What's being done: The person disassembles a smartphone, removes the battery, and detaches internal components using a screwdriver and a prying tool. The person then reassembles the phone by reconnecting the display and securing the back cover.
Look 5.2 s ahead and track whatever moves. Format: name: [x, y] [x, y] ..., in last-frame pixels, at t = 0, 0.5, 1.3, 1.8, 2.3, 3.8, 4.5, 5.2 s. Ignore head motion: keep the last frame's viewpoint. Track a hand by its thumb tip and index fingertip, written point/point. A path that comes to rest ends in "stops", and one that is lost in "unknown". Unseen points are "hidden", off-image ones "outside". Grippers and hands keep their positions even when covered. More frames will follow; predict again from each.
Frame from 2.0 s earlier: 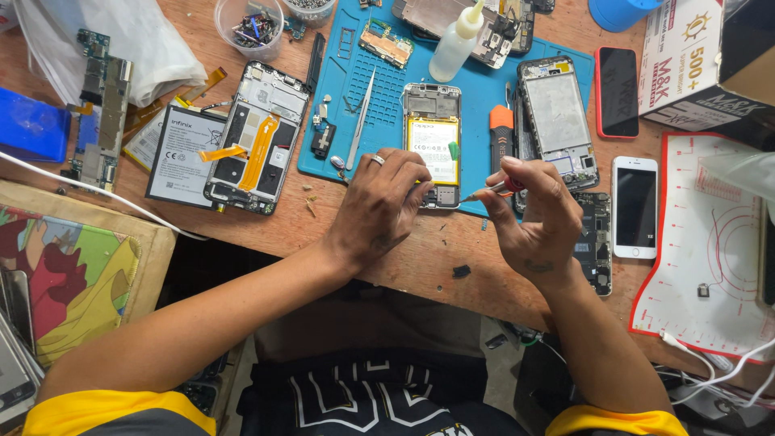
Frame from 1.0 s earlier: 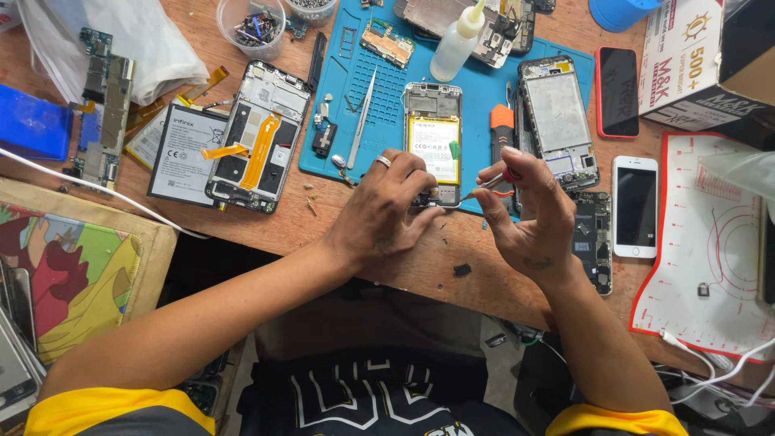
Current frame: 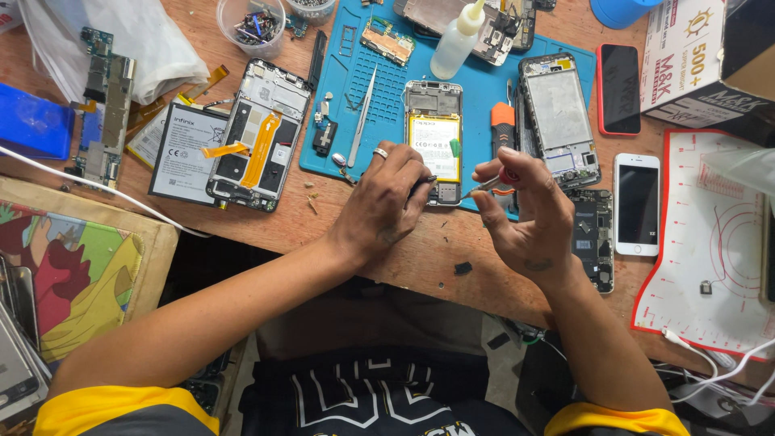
red-capped precision screwdriver: [489, 184] [487, 184] [505, 185] [505, 181] [496, 191] [467, 168] stops
black loudspeaker module: [442, 193] [442, 193] [442, 193] [442, 193] [442, 193] [430, 201] [422, 209] [426, 209]
left hand: [428, 190]/[425, 179] [427, 188]/[425, 174] [449, 211]/[451, 194] [361, 55]/[356, 47] unknown
right hand: [476, 198]/[502, 155] [475, 195]/[497, 150] [498, 194]/[547, 152] [492, 181]/[525, 132] [481, 196]/[491, 141] [434, 219]/[448, 192] [444, 209]/[445, 197] [450, 180]/[463, 143]

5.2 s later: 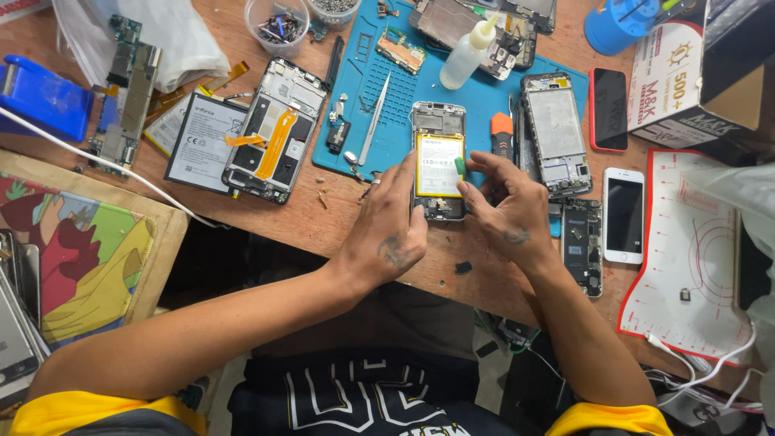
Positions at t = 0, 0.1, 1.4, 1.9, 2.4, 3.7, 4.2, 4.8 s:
opened white smartphone chassis: [438, 161] [438, 160] [437, 201] [437, 193] [439, 194] [413, 186] stops
yellow-edged Oppo battery: [438, 165] [440, 163] [443, 203] [443, 199] [440, 203] [483, 171] [495, 164] [571, 206]
black loudspeaker module: [441, 210] [443, 208] hidden hidden hidden [406, 240] [412, 241] [419, 242]
orange flex cable: hidden hidden hidden hidden hidden [408, 201] [413, 177] [414, 185]
left hand: [417, 212]/[415, 150] [419, 208]/[414, 148] [451, 223]/[461, 179] [449, 216]/[462, 155] [461, 216]/[458, 173] [415, 164]/[406, 135] [417, 189]/[409, 124] [416, 197]/[424, 163]
right hand: [461, 186]/[474, 152] [462, 185]/[475, 153] [465, 193]/[466, 171] [459, 208]/[461, 184] [455, 212]/[459, 208] [494, 181]/[516, 142] [523, 164]/[547, 144] [571, 229]/[590, 206]

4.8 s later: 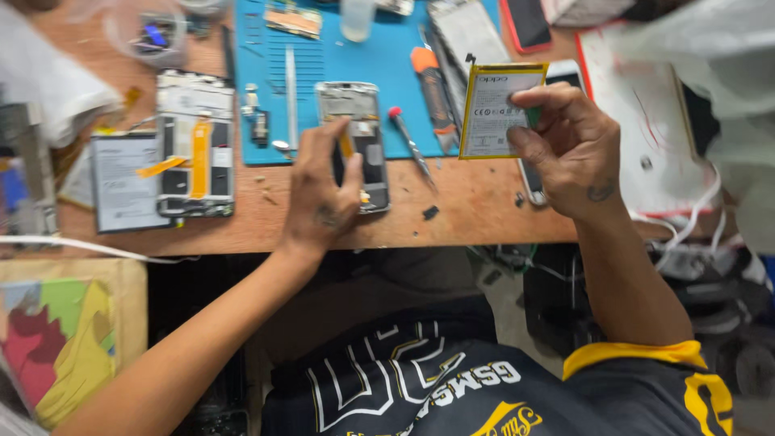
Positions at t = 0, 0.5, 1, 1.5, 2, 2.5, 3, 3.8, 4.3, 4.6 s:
opened white smartphone chassis: [354, 148] [364, 147] [354, 148] [359, 154] [352, 139] [330, 139] [341, 142] [343, 137] stops
yellow-edged Oppo battery: [501, 110] [578, 197] [524, 207] [257, 125] [85, 166] [61, 168] stops
black loudspeaker module: [371, 200] [380, 203] [374, 205] [369, 201] [364, 198] [359, 195] [359, 195] [359, 195] [356, 192] [357, 187]
left hand: [353, 157]/[346, 119] [362, 159]/[360, 124] [355, 162]/[352, 127] [361, 162]/[354, 156] [366, 182]/[345, 128] [320, 152]/[298, 102] [322, 157]/[302, 100] [331, 154]/[319, 113] [323, 152]/[320, 140] [342, 197]/[339, 169]
right hand: [510, 133]/[519, 104] [611, 209]/[599, 190] [535, 217]/[556, 198] [288, 146]/[281, 100] [130, 165]/[106, 132] [355, 93]/[348, 77] [339, 123]/[329, 101] [353, 129]/[356, 114] [370, 209]/[370, 177] [376, 203]/[377, 172]

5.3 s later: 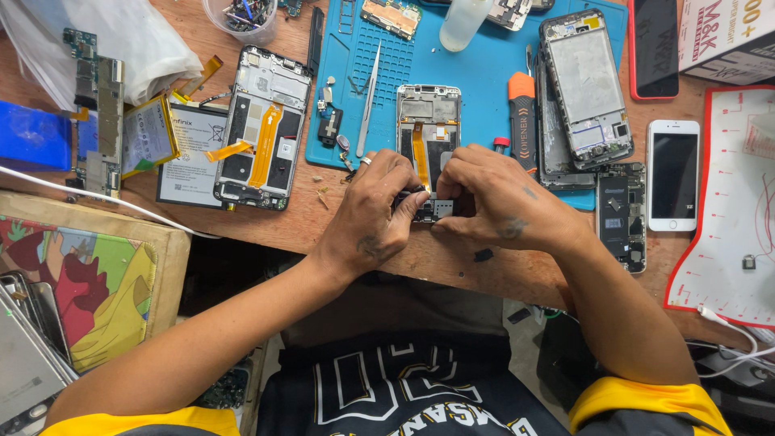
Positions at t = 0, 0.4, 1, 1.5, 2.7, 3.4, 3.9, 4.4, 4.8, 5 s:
black loudspeaker module: [436, 210] [436, 209] [435, 211] [431, 215] [436, 184] [432, 120] [375, 179] [264, 239] stops
left hand: [424, 195]/[414, 192] [420, 194]/[414, 190] [421, 188]/[413, 185] [419, 179]/[409, 183] [426, 214]/[419, 189] [423, 240]/[430, 232] [438, 267]/[435, 266] [461, 339]/[457, 340] [391, 162]/[406, 152] [390, 166]/[392, 155]
right hand: [436, 231]/[452, 198] [435, 232]/[452, 198] [437, 231]/[455, 197] [446, 232]/[453, 207] [453, 172]/[457, 162] [466, 130]/[474, 120] [419, 174]/[427, 162] [366, 240]/[343, 240] [458, 154]/[454, 143] [442, 148]/[439, 137]

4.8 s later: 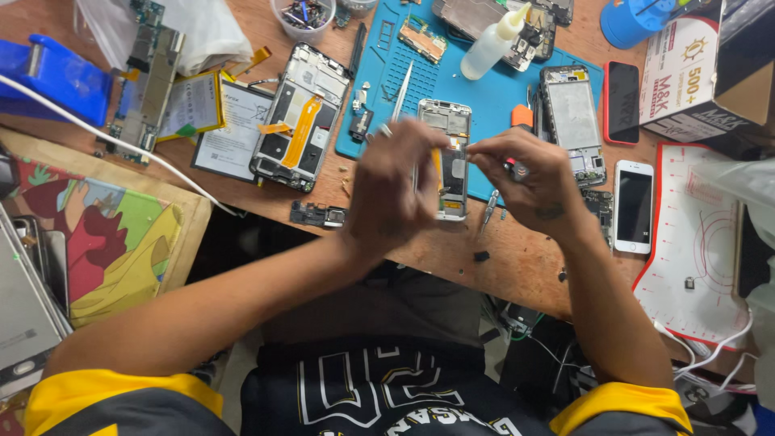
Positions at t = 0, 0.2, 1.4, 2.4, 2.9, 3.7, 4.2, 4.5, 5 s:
opened white smartphone chassis: [442, 160] [442, 160] [445, 155] [444, 156] [445, 156] [438, 154] [427, 143] stops
orange flex cable: [437, 167] [437, 167] [438, 157] [437, 162] [439, 170] [467, 166] [485, 156] [494, 127] [403, 273]
left hand: [423, 158]/[440, 150] [417, 163]/[421, 153] [426, 193]/[420, 181] [428, 198]/[427, 172] [426, 195]/[424, 179] [429, 187]/[422, 170] [477, 185]/[476, 171] [510, 167]/[498, 161] [422, 309]/[415, 308]
right hand: [476, 160]/[474, 150] [458, 156]/[456, 146] [439, 200]/[439, 188] [453, 142]/[453, 120] [450, 144]/[451, 141] [481, 145]/[498, 136] [477, 153]/[496, 132] [485, 153]/[503, 128] [484, 151]/[500, 136]

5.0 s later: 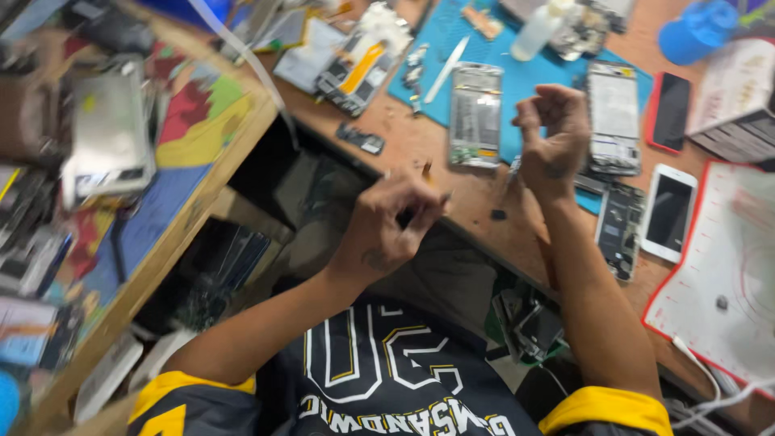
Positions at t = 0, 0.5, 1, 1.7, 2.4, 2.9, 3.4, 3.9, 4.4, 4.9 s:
opened white smartphone chassis: [476, 115] [476, 115] [476, 115] [476, 115] [474, 134] [468, 137] [471, 140] [471, 141] stops
left hand: [435, 211]/[429, 206] [226, 366]/[223, 361] [149, 403]/[139, 405] [215, 306]/[214, 298] [468, 155]/[476, 146] [462, 150]/[466, 150] [480, 77]/[480, 72] [491, 73]/[483, 72] [501, 67]/[494, 68] [477, 137]/[475, 128]
right hand: [523, 110]/[540, 98] [502, 106]/[502, 98] [506, 91]/[504, 109] [523, 118]/[528, 114] [495, 168]/[496, 150] stops

